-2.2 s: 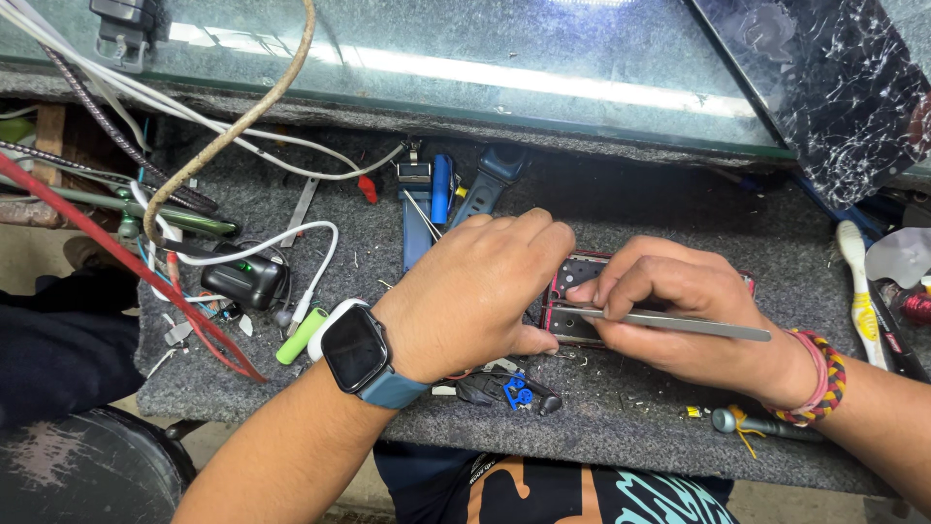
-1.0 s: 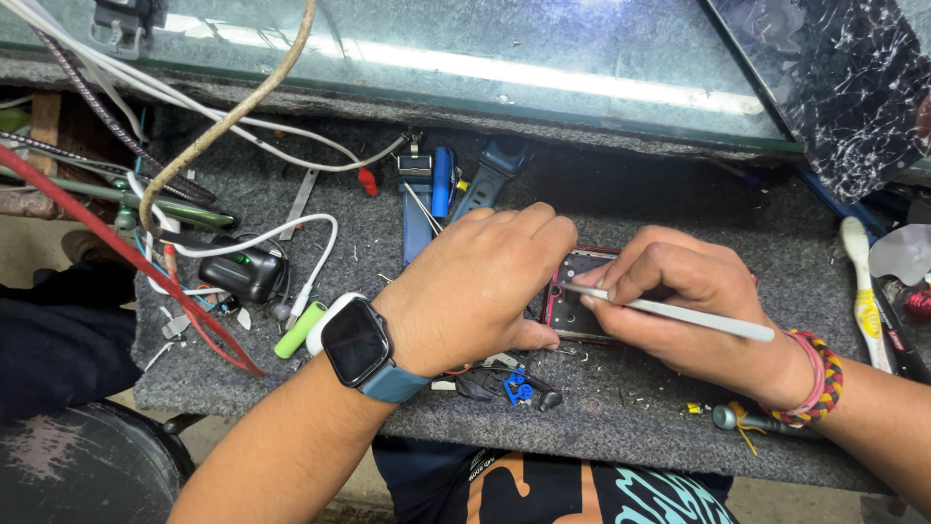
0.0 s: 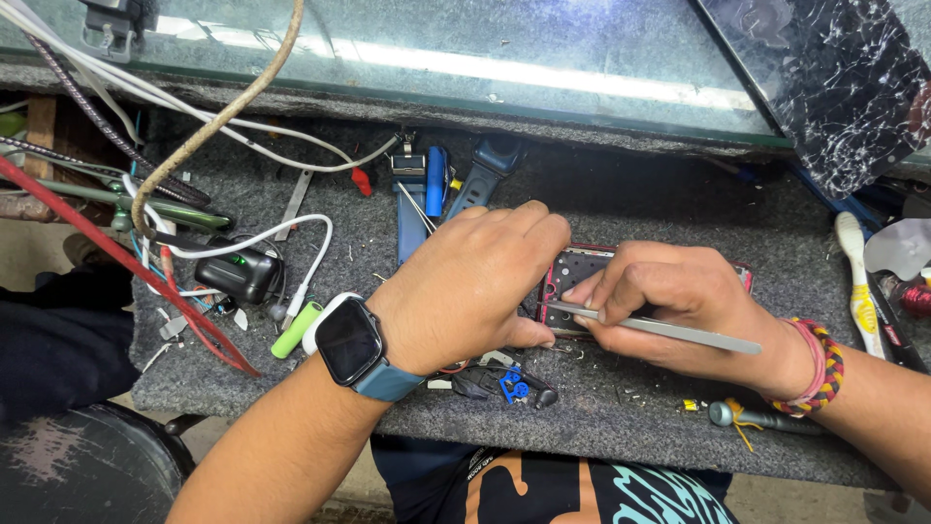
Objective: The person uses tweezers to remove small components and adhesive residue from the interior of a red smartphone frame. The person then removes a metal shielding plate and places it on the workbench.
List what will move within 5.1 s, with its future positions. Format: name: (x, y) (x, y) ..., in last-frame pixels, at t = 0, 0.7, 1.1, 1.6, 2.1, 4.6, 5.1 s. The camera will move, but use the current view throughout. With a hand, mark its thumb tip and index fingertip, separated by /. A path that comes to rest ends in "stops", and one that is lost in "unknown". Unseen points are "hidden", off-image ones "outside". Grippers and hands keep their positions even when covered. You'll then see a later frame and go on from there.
metal tweezers: (655, 327) (649, 334) (648, 337) (649, 323) (661, 319) (765, 320) outside
red smartphone frame: (637, 295) (635, 297) (635, 297) (634, 293) (636, 298) (699, 309) (699, 298)
left hand: (544, 348)/(546, 259) (543, 345)/(546, 257) (543, 344)/(546, 257) (541, 344)/(544, 256) (540, 348)/(545, 258) outside (712, 377)/(771, 291)
right hand: (592, 330)/(618, 323) (595, 349)/(613, 334) (592, 350)/(614, 338) (588, 322)/(618, 315) (592, 315)/(626, 312) (676, 322)/(712, 318) (852, 322)/(878, 315)

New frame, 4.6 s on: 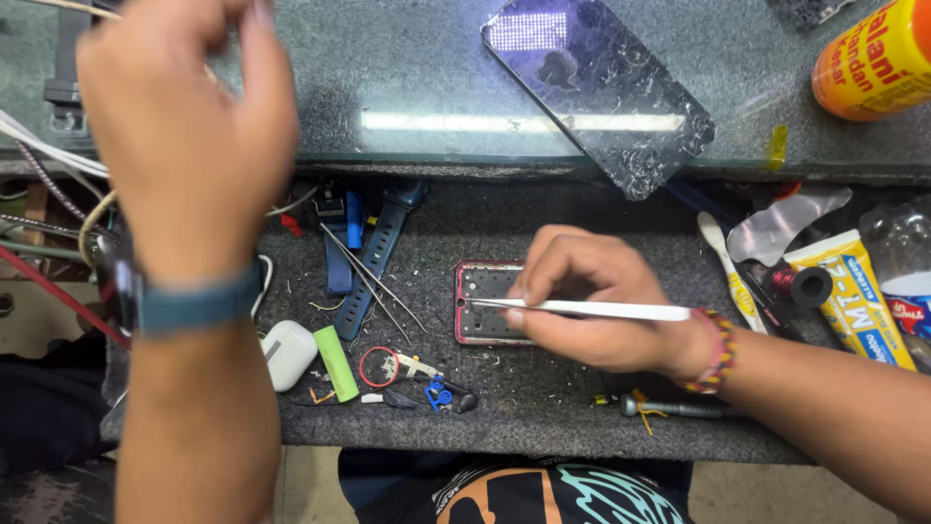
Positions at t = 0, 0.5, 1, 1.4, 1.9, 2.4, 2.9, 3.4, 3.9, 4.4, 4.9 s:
metal tweezers: (582, 307) (753, 309) (711, 339) (708, 341) (722, 330) (709, 330) (693, 329) stops
red smartphone frame: (531, 304) (555, 296) (549, 296) (550, 296) (549, 297) (543, 295) (539, 295) stops
left hand: (247, 37)/(247, 35) (573, 364)/(604, 284) (583, 361)/(603, 283) (580, 359)/(603, 283) (583, 358)/(602, 282) (577, 351)/(592, 275) stops
right hand: (517, 318)/(537, 310) (687, 303)/(701, 294) (656, 307)/(692, 313) (651, 309)/(686, 313) (660, 294)/(691, 294) (646, 296)/(680, 301) (632, 301)/(663, 306) (638, 292)/(674, 299) (638, 294)/(672, 299) (636, 297)/(665, 306) (642, 283)/(668, 297)

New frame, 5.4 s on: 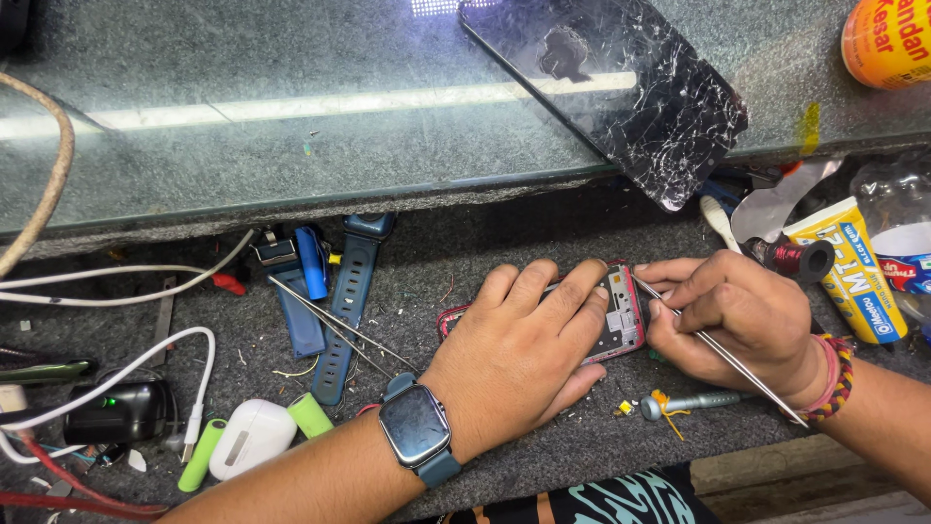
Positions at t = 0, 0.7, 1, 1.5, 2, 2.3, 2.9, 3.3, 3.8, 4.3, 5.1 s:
metal tweezers: (720, 351) (721, 349) (717, 344) (721, 318) (725, 318) (728, 315) (716, 310) (689, 308) (635, 314) (596, 336) (574, 354)
red smartphone frame: (543, 322) (544, 323) (546, 322) (549, 324) (551, 325) (555, 326) (552, 324) (548, 328) (537, 340) (515, 342) (506, 347)
left hand: (596, 384)/(601, 298) (596, 384)/(600, 299) (595, 385)/(602, 299) (599, 384)/(607, 297) (600, 384)/(608, 296) (607, 385)/(611, 297) (599, 383)/(604, 302) (603, 383)/(591, 318) (533, 439)/(484, 305) (520, 395)/(478, 302) (514, 407)/(455, 303)
right hand: (646, 304)/(681, 315) (647, 306)/(681, 314) (640, 300)/(677, 309) (648, 300)/(687, 300) (648, 299)/(682, 301) (652, 300)/(685, 299) (632, 301)/(659, 295) (615, 311)/(623, 297) (569, 321)/(599, 313) (535, 334)/(549, 327) (514, 344)/(532, 342)

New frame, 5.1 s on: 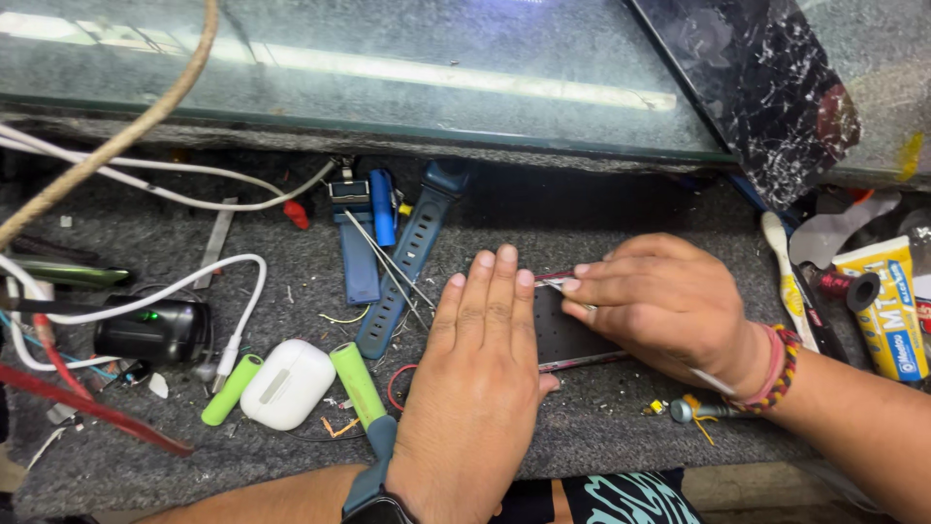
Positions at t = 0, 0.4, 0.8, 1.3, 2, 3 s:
metal tweezers: (640, 336) (633, 334) (662, 329) (767, 310) (818, 406) (817, 467)
red smartphone frame: (561, 323) (560, 320) (563, 322) (567, 323) (594, 309) (619, 308)
left hand: (558, 384)/(519, 271) (559, 385)/(518, 271) (557, 390)/(523, 275) (554, 389)/(520, 272) (583, 410)/(615, 329) (659, 415)/(651, 402)
right hand: (575, 319)/(598, 319) (565, 315)/(586, 313) (582, 305)/(616, 308) (666, 272)/(709, 278) (721, 369)/(754, 375) (743, 463)/(772, 440)

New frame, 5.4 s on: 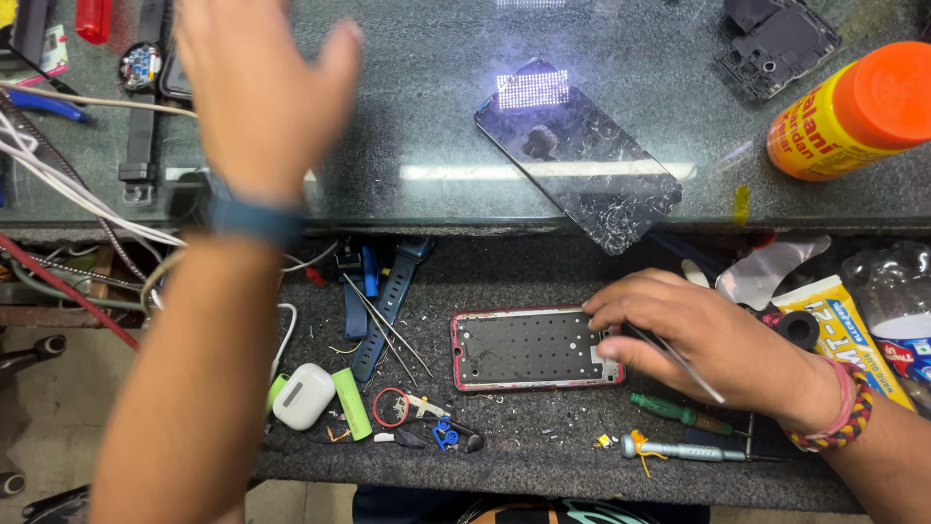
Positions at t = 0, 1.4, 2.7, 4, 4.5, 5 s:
metal tweezers: (672, 355) (682, 319) (689, 371) (728, 348) (583, 342) (575, 340)
cracked phone screen with metal backing plate: (577, 156) (577, 156) (577, 156) (577, 156) (544, 338) (544, 337)
left hand: (358, 71)/(318, 25) (568, 389)/(573, 299) (569, 392)/(573, 300) (465, 359)/(461, 302) (475, 363)/(469, 302) (473, 363)/(469, 304)
right hand: (606, 363)/(600, 327) (616, 304)/(627, 297) (635, 310)/(624, 301) (663, 306)/(658, 299) (540, 352)/(549, 336) (536, 351)/(543, 335)

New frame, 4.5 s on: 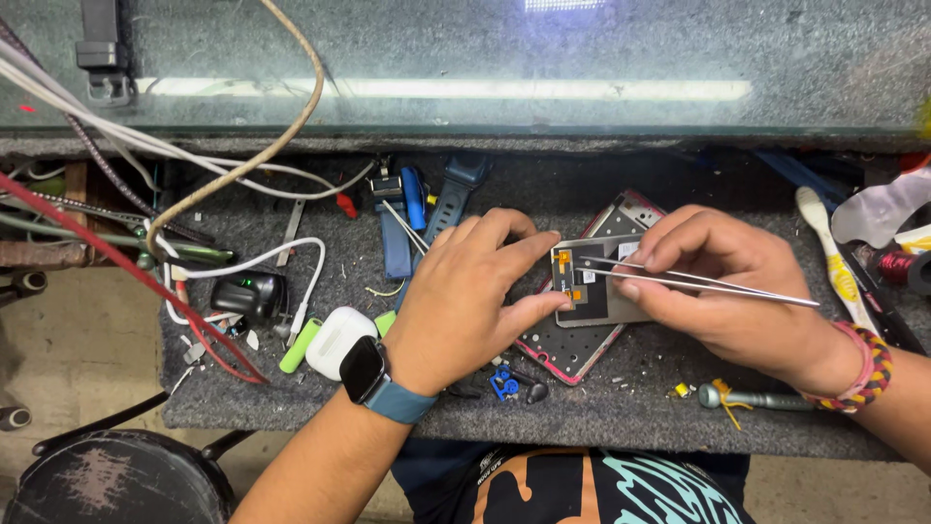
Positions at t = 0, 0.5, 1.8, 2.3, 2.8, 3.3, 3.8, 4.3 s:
metal tweezers: (698, 284) (684, 281) outside outside outside (830, 135) outside (925, 129)
cracked phone screen with metal backing plate: (640, 277) (641, 276) (600, 175) (633, 121) (592, 100) (579, 117) stops
left hand: (563, 307)/(556, 233) (561, 307)/(555, 235) (766, 28)/(760, 7) (757, 122)/(735, 10) (721, 102)/(720, 31) (707, 118)/(707, 45) (710, 117)/(706, 51) (703, 125)/(699, 55)
right hand: (637, 294)/(653, 276) (629, 292)/(641, 274) outside (869, 122)/(917, 95) (821, 121)/(835, 84) (738, 123)/(741, 70) (833, 130)/(863, 107) (797, 148)/(840, 126)

